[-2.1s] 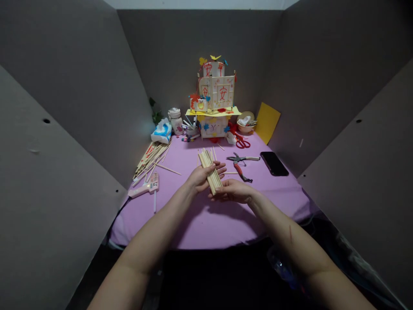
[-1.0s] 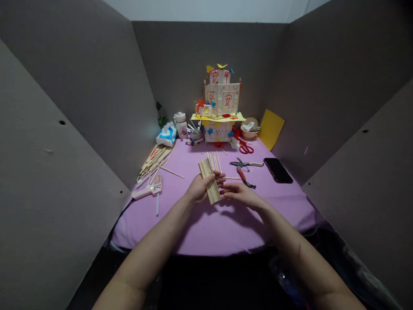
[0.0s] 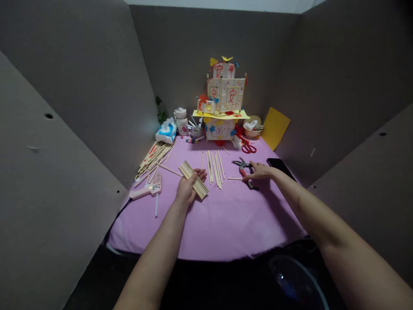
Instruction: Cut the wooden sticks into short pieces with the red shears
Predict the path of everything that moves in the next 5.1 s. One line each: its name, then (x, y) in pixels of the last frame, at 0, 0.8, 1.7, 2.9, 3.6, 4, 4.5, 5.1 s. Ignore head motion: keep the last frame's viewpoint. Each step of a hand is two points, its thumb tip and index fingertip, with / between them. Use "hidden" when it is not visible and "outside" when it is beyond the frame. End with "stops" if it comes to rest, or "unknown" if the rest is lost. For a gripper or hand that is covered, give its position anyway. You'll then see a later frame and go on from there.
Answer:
flat bundle of wooden sticks: (194, 180) (199, 183) (193, 178) (209, 176) stops
red-handled shears: (247, 169) (250, 168) (250, 164) (233, 173) (228, 172) stops
left hand: (199, 172)/(198, 171) (204, 176)/(206, 174) (199, 172)/(199, 170) (219, 179)/(223, 177) stops
right hand: (244, 179)/(250, 163) (251, 175)/(256, 169) (250, 172)/(254, 161) (253, 185)/(238, 166) (250, 185)/(237, 164) (250, 186)/(236, 165) stops

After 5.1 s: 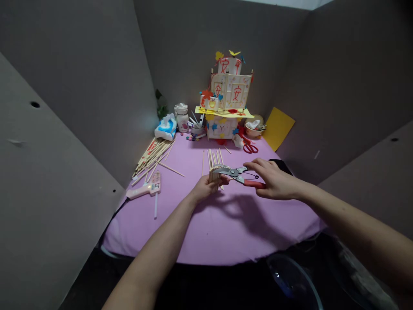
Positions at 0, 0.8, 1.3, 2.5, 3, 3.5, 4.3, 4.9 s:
flat bundle of wooden sticks: (214, 176) (215, 176) (233, 199) (227, 187) (206, 172) stops
red-handled shears: (242, 175) (243, 175) (268, 208) (291, 212) (258, 178) (236, 173) (230, 171) (230, 170)
left hand: (225, 180)/(227, 179) (224, 180)/(227, 180) (243, 208)/(242, 211) (241, 193)/(241, 194) (214, 176)/(216, 175) (217, 178)/(219, 176) stops
right hand: (258, 187)/(243, 168) (261, 185)/(249, 175) (292, 229)/(277, 213) (306, 245)/(282, 210) (268, 202)/(255, 181) (249, 186)/(238, 168) (247, 180)/(230, 164) (246, 176)/(238, 170)

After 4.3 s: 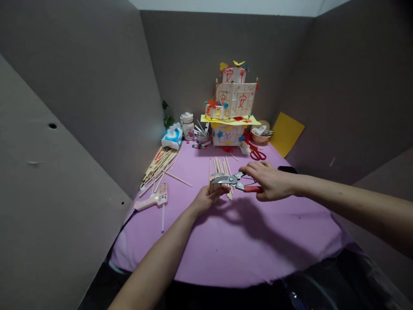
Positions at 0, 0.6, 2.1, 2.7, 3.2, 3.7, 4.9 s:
red-handled shears: (239, 182) (239, 181) (240, 183) (247, 185) (283, 203) (276, 179) (257, 174)
left hand: (224, 189)/(228, 188) (226, 191)/(229, 190) (227, 193)/(230, 193) (227, 191)/(229, 192) (223, 188)/(225, 184) (220, 185)/(220, 181) (230, 194)/(221, 180)
right hand: (258, 192)/(239, 175) (257, 187)/(248, 181) (258, 192)/(245, 181) (258, 194)/(254, 187) (278, 213)/(275, 203) (270, 188)/(277, 183) (212, 179)/(205, 181)

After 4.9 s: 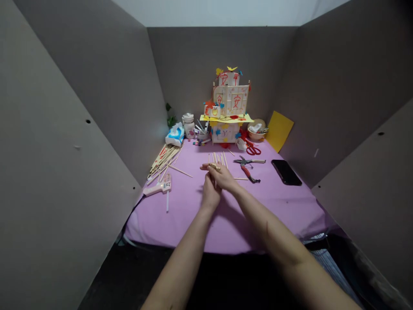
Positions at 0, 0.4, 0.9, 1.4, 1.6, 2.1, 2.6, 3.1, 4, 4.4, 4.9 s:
red-handled shears: (248, 167) (248, 167) (248, 167) (248, 167) (248, 167) (248, 167) (248, 167) (248, 165) (247, 158) (240, 167) (237, 170)
left hand: (223, 179)/(216, 168) (226, 178)/(228, 179) stops
right hand: (207, 165)/(202, 168) (211, 162)/(204, 164) (213, 171)/(205, 173) (212, 170)/(204, 173) (213, 172)/(205, 175) (211, 169)/(206, 175) (226, 173)/(221, 158) (245, 175)/(250, 157) (257, 168)/(252, 160) (252, 176)/(244, 162) (250, 178)/(241, 165)

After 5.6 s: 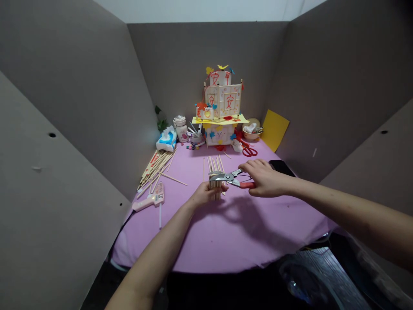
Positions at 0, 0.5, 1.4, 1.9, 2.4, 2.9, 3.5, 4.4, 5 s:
right hand: (251, 187)/(240, 174) (249, 189)/(239, 171) (250, 187)/(241, 177) (251, 185)/(244, 178) (250, 186)/(244, 180) (248, 189)/(242, 179) (249, 187)/(238, 174) (251, 187)/(243, 179) (252, 191)/(246, 181)

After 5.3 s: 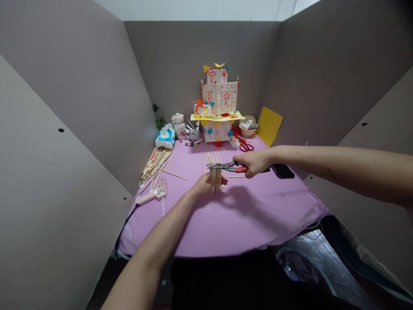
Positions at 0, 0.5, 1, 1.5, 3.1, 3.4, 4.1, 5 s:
red-handled shears: (234, 166) (232, 166) (254, 150) (249, 167) (250, 166) (250, 166) (250, 166) (257, 170)
right hand: (249, 176)/(242, 167) (244, 174)/(235, 163) (250, 160)/(253, 150) (239, 166)/(246, 159) (209, 172)/(201, 175) (211, 175)/(205, 180) (239, 171)/(251, 154) (254, 176)/(257, 173)

